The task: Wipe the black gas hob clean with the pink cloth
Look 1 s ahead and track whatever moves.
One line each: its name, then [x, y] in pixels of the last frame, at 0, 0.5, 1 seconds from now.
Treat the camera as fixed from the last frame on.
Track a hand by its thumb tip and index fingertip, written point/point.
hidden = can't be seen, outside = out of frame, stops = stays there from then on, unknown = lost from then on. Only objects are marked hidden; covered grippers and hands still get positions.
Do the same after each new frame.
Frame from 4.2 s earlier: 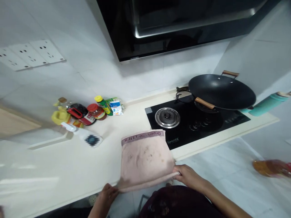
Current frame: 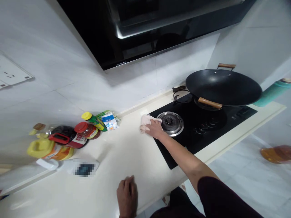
pink cloth: [148, 124] [166, 155] [235, 156]
right hand: [146, 131]/[146, 127] [165, 170]/[163, 161] [235, 161]/[235, 154]

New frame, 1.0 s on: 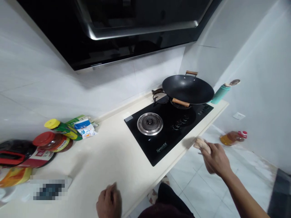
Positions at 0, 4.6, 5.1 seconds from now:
pink cloth: [202, 145] [188, 115] [186, 129]
left hand: [114, 191]/[115, 185] [116, 176]/[107, 182] unknown
right hand: [202, 149]/[202, 143] [186, 113]/[189, 111] [184, 132]/[184, 128]

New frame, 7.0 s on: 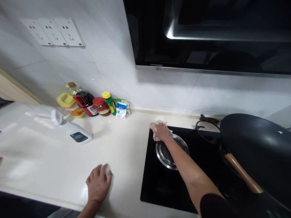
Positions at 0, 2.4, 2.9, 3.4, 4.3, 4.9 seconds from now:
pink cloth: [159, 131] hidden [270, 211] outside [113, 216] [120, 186]

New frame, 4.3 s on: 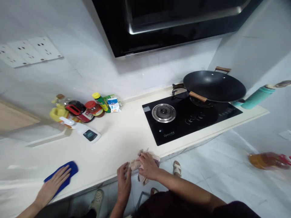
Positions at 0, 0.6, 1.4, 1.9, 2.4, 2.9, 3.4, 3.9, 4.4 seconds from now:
pink cloth: [145, 164] [140, 147] [139, 132] [133, 109] [130, 128] [118, 149] [126, 119] [145, 140] [133, 150]
left hand: [129, 167]/[127, 164] [140, 152]/[138, 145] [147, 133]/[143, 126] [141, 108]/[137, 105] [136, 130]/[134, 124] [124, 148]/[121, 142] [133, 116]/[128, 113] [154, 147]/[152, 136] [140, 154]/[139, 143]
right hand: [139, 169]/[137, 161] [174, 131]/[172, 130] [168, 128]/[170, 126] [168, 127]/[170, 124] [169, 128]/[171, 124] stops

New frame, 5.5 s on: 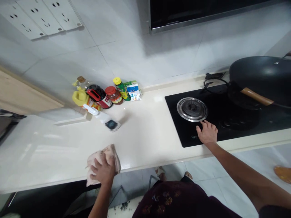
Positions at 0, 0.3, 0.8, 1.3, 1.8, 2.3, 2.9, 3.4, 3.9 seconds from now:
pink cloth: [103, 164] [139, 160] [192, 153] [214, 149] [157, 159] [127, 167] [165, 155] [187, 156] hidden
left hand: [110, 156]/[103, 155] [147, 161]/[142, 153] [198, 160]/[202, 151] [215, 158]/[228, 149] [159, 167]/[161, 155] [130, 174]/[128, 160] [164, 161]/[165, 151] [184, 157]/[185, 149] unknown
right hand: [198, 126]/[200, 122] [197, 126]/[199, 121] [255, 157]/[247, 153] [269, 184]/[262, 181] [233, 156]/[227, 152] [231, 142]/[238, 133] [227, 138]/[235, 135] [225, 138]/[233, 133] [225, 138]/[233, 133]

